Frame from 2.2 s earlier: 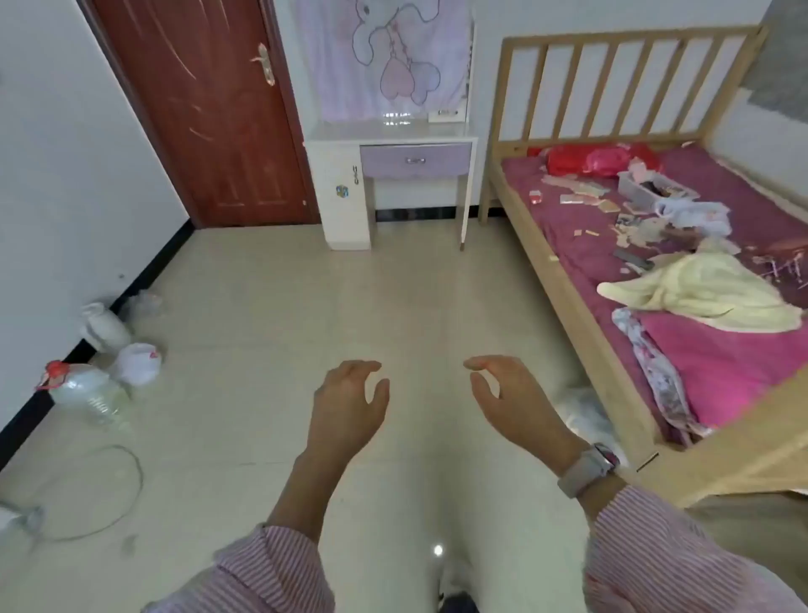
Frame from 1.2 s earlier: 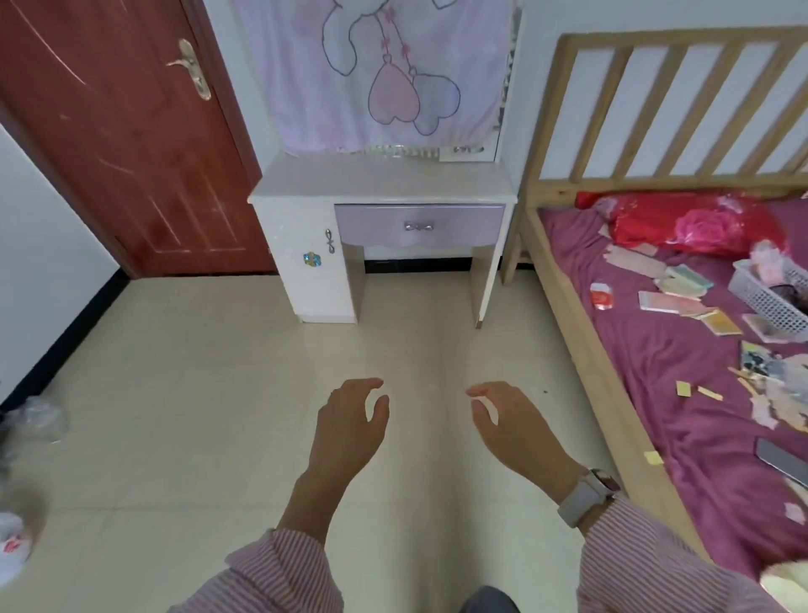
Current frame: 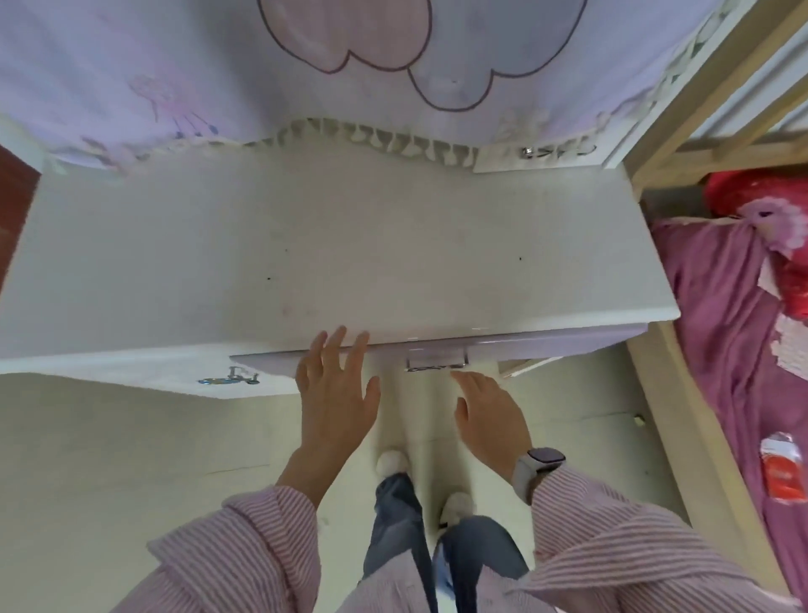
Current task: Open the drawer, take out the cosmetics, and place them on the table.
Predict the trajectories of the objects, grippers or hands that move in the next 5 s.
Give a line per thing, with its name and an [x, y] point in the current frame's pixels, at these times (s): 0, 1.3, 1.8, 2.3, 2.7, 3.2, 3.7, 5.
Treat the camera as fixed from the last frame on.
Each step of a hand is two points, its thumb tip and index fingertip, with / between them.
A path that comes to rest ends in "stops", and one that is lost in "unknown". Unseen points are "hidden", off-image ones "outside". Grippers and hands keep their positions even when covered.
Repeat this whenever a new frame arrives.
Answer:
lilac-fronted drawer: [437, 351] [446, 365] [446, 365] [450, 394] [451, 396] [421, 389] stops
small clear pastel palette: hidden hidden hidden [373, 391] [373, 391] [373, 391] [383, 399] [207, 181]
round white powder jar: hidden [419, 386] [419, 386] [419, 386] [419, 386] [419, 386] [413, 398] [253, 174]
left hand: [371, 378]/[362, 339] [380, 387]/[375, 368] [379, 391]/[373, 378] [393, 437]/[381, 433] [390, 452]/[381, 442] [385, 414]/[375, 397] [375, 393]/[381, 361] [193, 175]/[181, 154]
right hand: [463, 399]/[452, 374] [450, 402]/[436, 395] [475, 386]/[464, 369] [479, 428]/[473, 419] [479, 437]/[474, 425] [438, 395]/[439, 374] [421, 407]/[428, 370] [263, 156]/[283, 153]

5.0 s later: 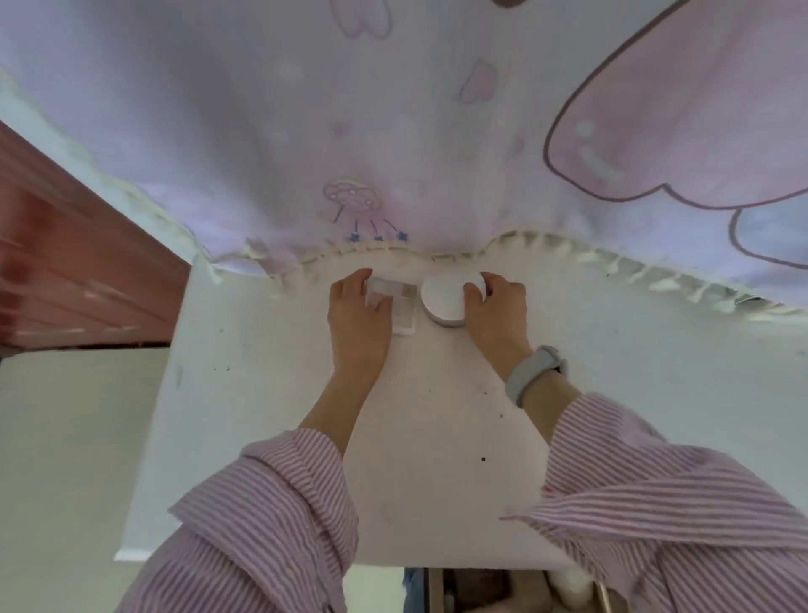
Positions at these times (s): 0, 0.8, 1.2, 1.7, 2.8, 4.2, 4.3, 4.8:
round white powder jar: [448, 297] [449, 278] stops
peach cosmetic tube: outside outside outside outside [512, 314] stops
foundation bottle with black cap: [531, 577] [531, 577] [522, 567] outside [551, 299] stops
stack of pink and brown compacts: hidden [480, 575] [480, 575] [480, 575] [480, 575] [527, 587] [529, 588] outside
white oval bottle: [572, 588] [572, 588] [572, 588] [572, 588] [572, 588] [550, 546] [558, 550] outside
left hand: [379, 297]/[363, 268] outside outside/[486, 570] outside/[509, 610] [553, 440]/[546, 403] [540, 609]/[512, 545] outside/[519, 554] outside/[546, 600]
right hand: [470, 281]/[482, 269] outside/[559, 612] [513, 580]/[534, 573] outside/[620, 604] [609, 422]/[600, 404] [546, 583]/[569, 548] [559, 586]/[568, 562] outside/[648, 599]

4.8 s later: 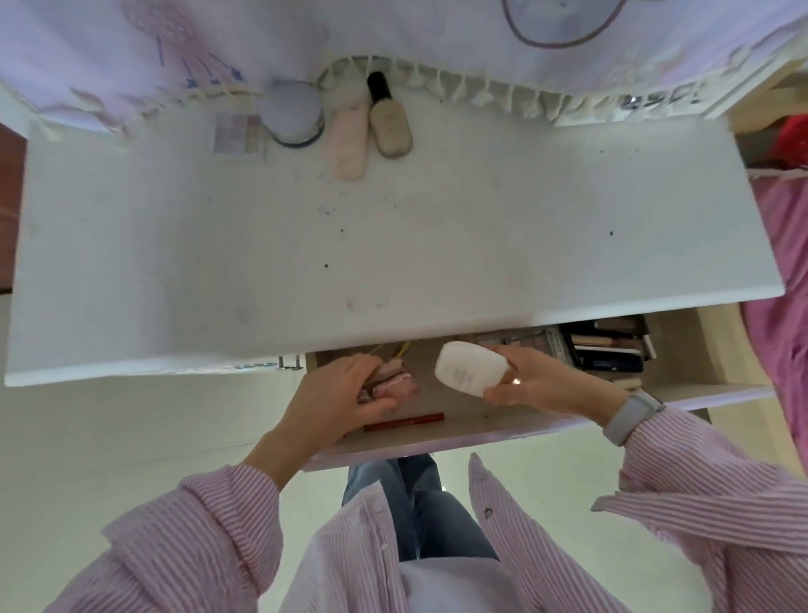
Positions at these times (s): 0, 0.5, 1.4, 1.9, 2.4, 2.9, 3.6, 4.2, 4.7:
stack of pink and brown compacts: [389, 383] [439, 220] [459, 149] [458, 143] stops
white oval bottle: [473, 368] [520, 200] [527, 147] [537, 147] [539, 154] stops
slim gold tube: hidden [526, 260] [513, 203] [507, 174] stops
small black-and-white stick: [338, 408] [338, 408] [338, 408] [338, 408] [338, 408] [338, 408] [338, 408] [338, 408] [324, 379]
pink lip gloss tube: hidden [474, 352] [474, 352] [474, 352] [474, 352] [474, 352] [454, 358] [456, 378] [444, 382]
left hand: [403, 396]/[385, 367] [441, 198]/[422, 209] [459, 244]/[452, 185] [475, 214]/[469, 159] [475, 207]/[471, 147] [448, 364]/[459, 346] [402, 410]/[400, 407] [399, 411]/[388, 419] [371, 415]/[365, 405]
right hand: [478, 397]/[462, 352] [501, 212]/[509, 213] [535, 148]/[544, 159] [549, 152]/[556, 162] [545, 177]/[537, 186] [498, 347]/[490, 335] [469, 365]/[473, 348] [453, 378]/[473, 380] [441, 372]/[459, 392]

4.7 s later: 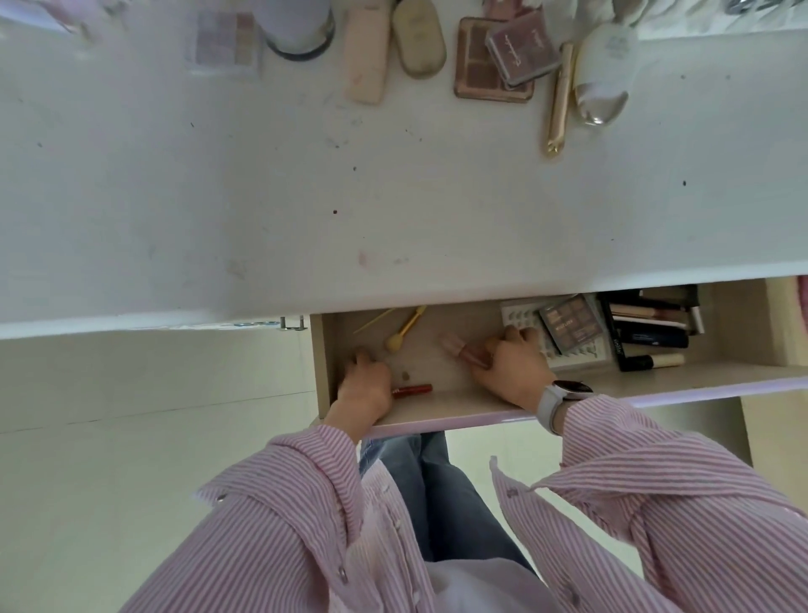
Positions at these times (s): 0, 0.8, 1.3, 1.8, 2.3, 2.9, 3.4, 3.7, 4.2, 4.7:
red makeup pencil: [407, 391] [310, 265] [276, 147] [289, 116] [286, 147] stops
small black-and-white stick: [331, 343] [285, 262] [261, 150] [273, 91] [276, 115] stops
pink lip gloss tube: [465, 351] [378, 175] [292, 122] [306, 106] stops
small clear square compact: hidden [423, 210] [334, 140] stops
eyeshadow palette with lash tray: [567, 326] [567, 326] [567, 326] [567, 326] [567, 326] [554, 328] [547, 339] [513, 346] [500, 346] [500, 347]
bunch of black and silver eyeliners: [641, 322] [641, 322] [641, 322] [641, 322] [641, 322] [641, 322] [617, 320] [593, 338] [576, 351] [574, 352]
navy rectangular tube: [653, 336] [653, 336] [653, 336] [653, 336] [653, 336] [653, 336] [666, 338] [674, 339] hidden hidden
left hand: [382, 383]/[374, 371] [313, 277]/[295, 265] [269, 143]/[244, 110] [296, 137]/[276, 97] [460, 326]/[468, 312] [521, 327]/[507, 324] [549, 316]/[516, 314] [510, 328]/[489, 322] [497, 334]/[487, 322] [499, 333]/[481, 316]
right hand: [463, 341]/[478, 362] [381, 206]/[400, 207] [330, 154]/[339, 104] [363, 158]/[355, 124] [560, 338]/[546, 333] [580, 343]/[568, 306] [630, 339]/[639, 314] [617, 346]/[627, 317] [626, 335]/[612, 326] [616, 343]/[605, 342]

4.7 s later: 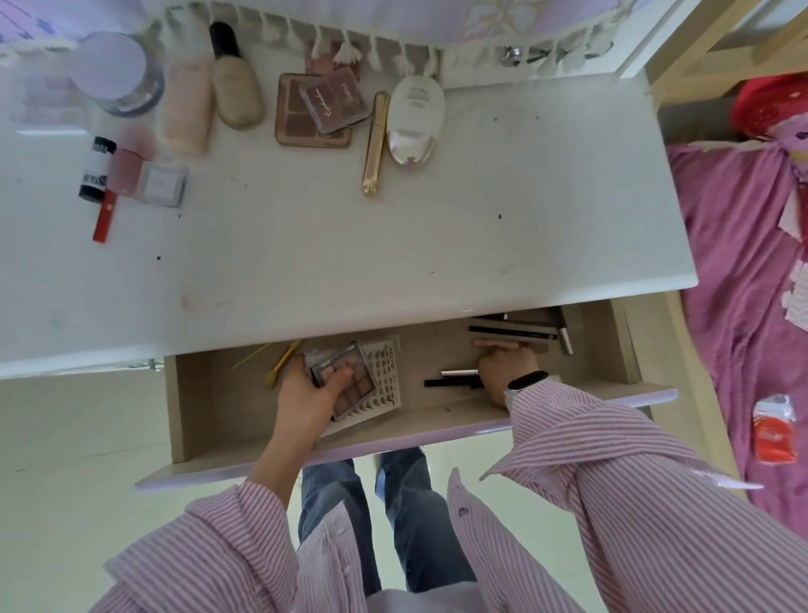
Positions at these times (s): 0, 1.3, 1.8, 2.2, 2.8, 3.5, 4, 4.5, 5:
eyeshadow palette with lash tray: [351, 380] [260, 237] [256, 217] [264, 222] [262, 214] stops
bunch of black and silver eyeliners: [460, 378] [338, 206] [338, 181] [342, 182] [351, 183] [336, 205] stops
navy rectangular tube: hidden [368, 302] [365, 282] [367, 276] [424, 247] [379, 232] [363, 194] stops
bunch of makeup pencils and concealer: [524, 331] [524, 331] [524, 331] [524, 331] [524, 331] [524, 331] [524, 331] [524, 331] [518, 361]
left hand: [350, 367]/[334, 350] [231, 239]/[197, 237] [310, 267]/[273, 207] [338, 274]/[316, 234] [373, 228]/[372, 185] [351, 282]/[349, 224] [326, 267]/[326, 218] [351, 308]/[356, 270] [445, 376]/[459, 344]
right hand: [491, 367]/[487, 367] [338, 248]/[347, 255] [335, 206]/[343, 188] [357, 199]/[364, 174] [444, 202]/[442, 209] [383, 258]/[383, 208] [360, 222]/[362, 184] [408, 261]/[397, 239] [530, 346]/[557, 306]

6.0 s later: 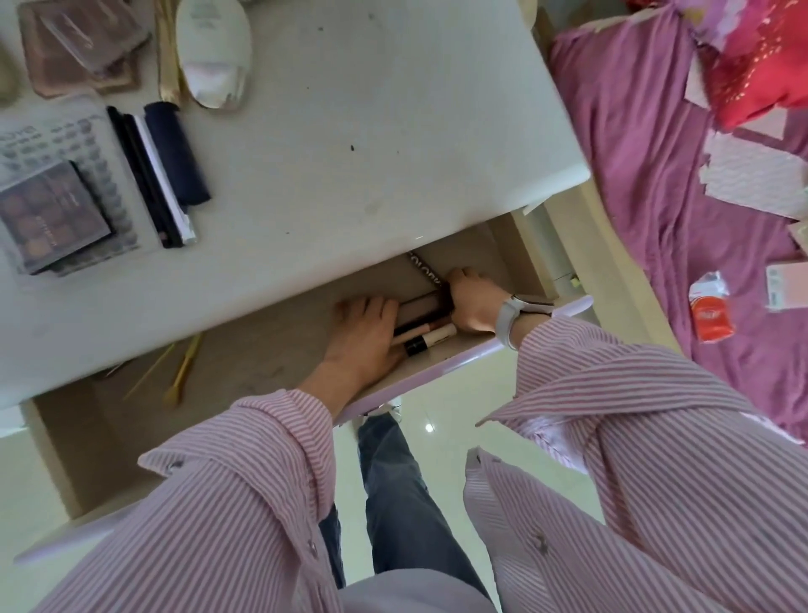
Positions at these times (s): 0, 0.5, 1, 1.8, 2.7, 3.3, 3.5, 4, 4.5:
brown case with peach lip pencil: [414, 319] [410, 328] [328, 368] [269, 381] [250, 190] [294, 102] [284, 100] [280, 110] [275, 133]
bunch of makeup pencils and concealer: [438, 303] [431, 307] [389, 326] [363, 365] [337, 158] [326, 70] [323, 82] [325, 97] [314, 88]
left hand: [405, 346]/[394, 305] [394, 344]/[384, 314] [309, 382]/[307, 357] [248, 403]/[243, 372] [262, 227]/[232, 207] [311, 125]/[262, 82] [284, 118]/[243, 85] [278, 154]/[268, 148] [235, 274]/[229, 252]
right hand: [458, 306]/[453, 280] [446, 320]/[448, 315] [420, 322]/[409, 291] [389, 354]/[386, 360] [346, 175]/[339, 181] [345, 94]/[341, 81] [351, 115]/[336, 63] [378, 150]/[352, 117] [353, 211]/[319, 190]

